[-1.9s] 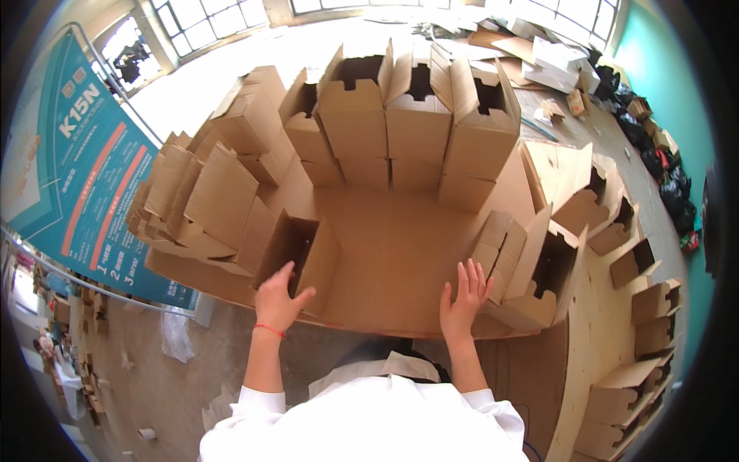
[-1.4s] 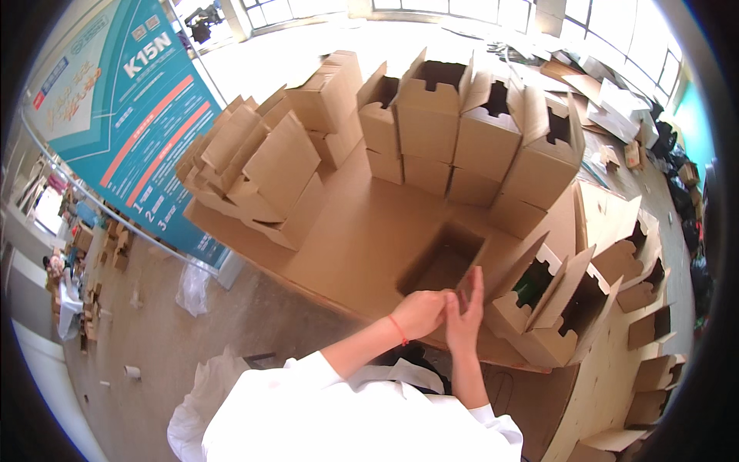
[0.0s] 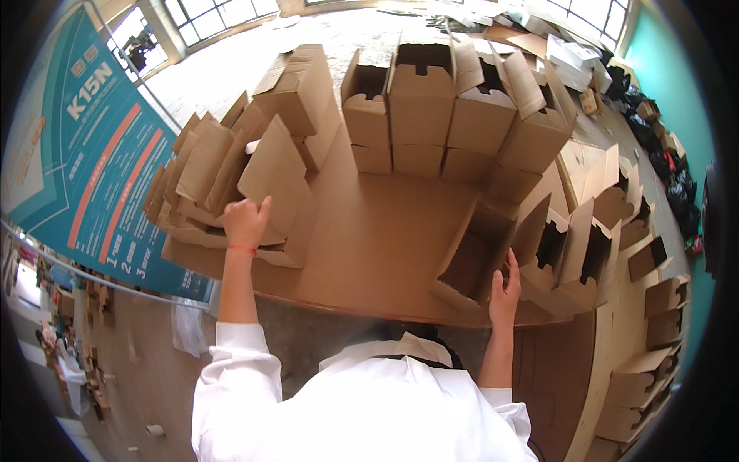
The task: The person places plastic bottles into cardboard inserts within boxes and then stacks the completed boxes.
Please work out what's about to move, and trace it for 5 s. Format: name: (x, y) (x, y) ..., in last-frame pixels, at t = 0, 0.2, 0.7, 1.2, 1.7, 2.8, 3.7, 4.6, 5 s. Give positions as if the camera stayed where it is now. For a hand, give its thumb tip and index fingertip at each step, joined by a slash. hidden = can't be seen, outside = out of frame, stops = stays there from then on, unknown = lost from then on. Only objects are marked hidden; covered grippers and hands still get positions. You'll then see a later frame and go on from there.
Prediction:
brown cardboard box with flaps: (273, 185) (267, 187) (267, 192) (259, 191) (353, 201) (354, 231) (355, 236) (421, 228) (421, 228)
brown cardboard box with flaps: (285, 240) (285, 240) (285, 240) (285, 240) (285, 240) (285, 240) (285, 240) (285, 240) (312, 222)
left hand: (269, 199)/(252, 214) (264, 206)/(251, 215) (218, 219)/(203, 215) (233, 203)/(236, 208) (313, 231)/(312, 210) (355, 284)/(353, 242) (344, 264)/(334, 242) (264, 263)/(260, 256) (268, 255)/(257, 237)
right hand: (498, 273)/(510, 250) (494, 272)/(510, 251) (457, 264)/(481, 231) (250, 208)/(292, 176) (352, 234)/(363, 210) (370, 245)/(365, 224) (361, 269)/(385, 242) (303, 263)/(316, 225) (323, 236)/(332, 233)

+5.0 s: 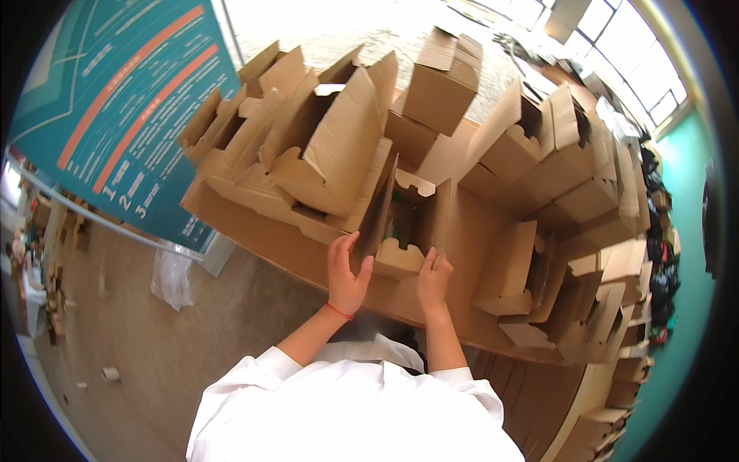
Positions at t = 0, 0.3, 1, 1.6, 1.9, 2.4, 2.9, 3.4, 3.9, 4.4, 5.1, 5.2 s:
brown cardboard box with flaps: (406, 225) (460, 257) (485, 245) (490, 251) stops
brown cardboard box with flaps: (327, 144) (327, 144) (327, 144) (327, 144) (319, 139) (398, 148) (479, 199) (450, 233) (438, 236) (456, 227) stops
brown cardboard box with flaps: (329, 219) (329, 219) (329, 219) (329, 219) (329, 219) (329, 219) (329, 219) (329, 219) (329, 219) (329, 219) (383, 190) (383, 189)
left hand: (370, 259)/(359, 234) (434, 300)/(449, 269) (459, 290)/(475, 270) (275, 174)/(234, 152) (280, 157)/(274, 146) (352, 174)/(352, 171) (428, 239)/(461, 205) (421, 250)/(430, 231) (407, 281)/(428, 250) (375, 229)/(379, 201) (348, 201)/(350, 195) (354, 207)/(355, 202)
right hand: (429, 250)/(432, 247) (467, 293)/(474, 281) (465, 294)/(474, 277) (401, 254)/(427, 222) (313, 182)/(354, 139) (429, 188)/(442, 161) (492, 264)/(499, 250) (461, 271)/(469, 253) (413, 287)/(429, 263) (430, 267)/(442, 241) (378, 236)/(392, 201) (380, 236)/(389, 201)

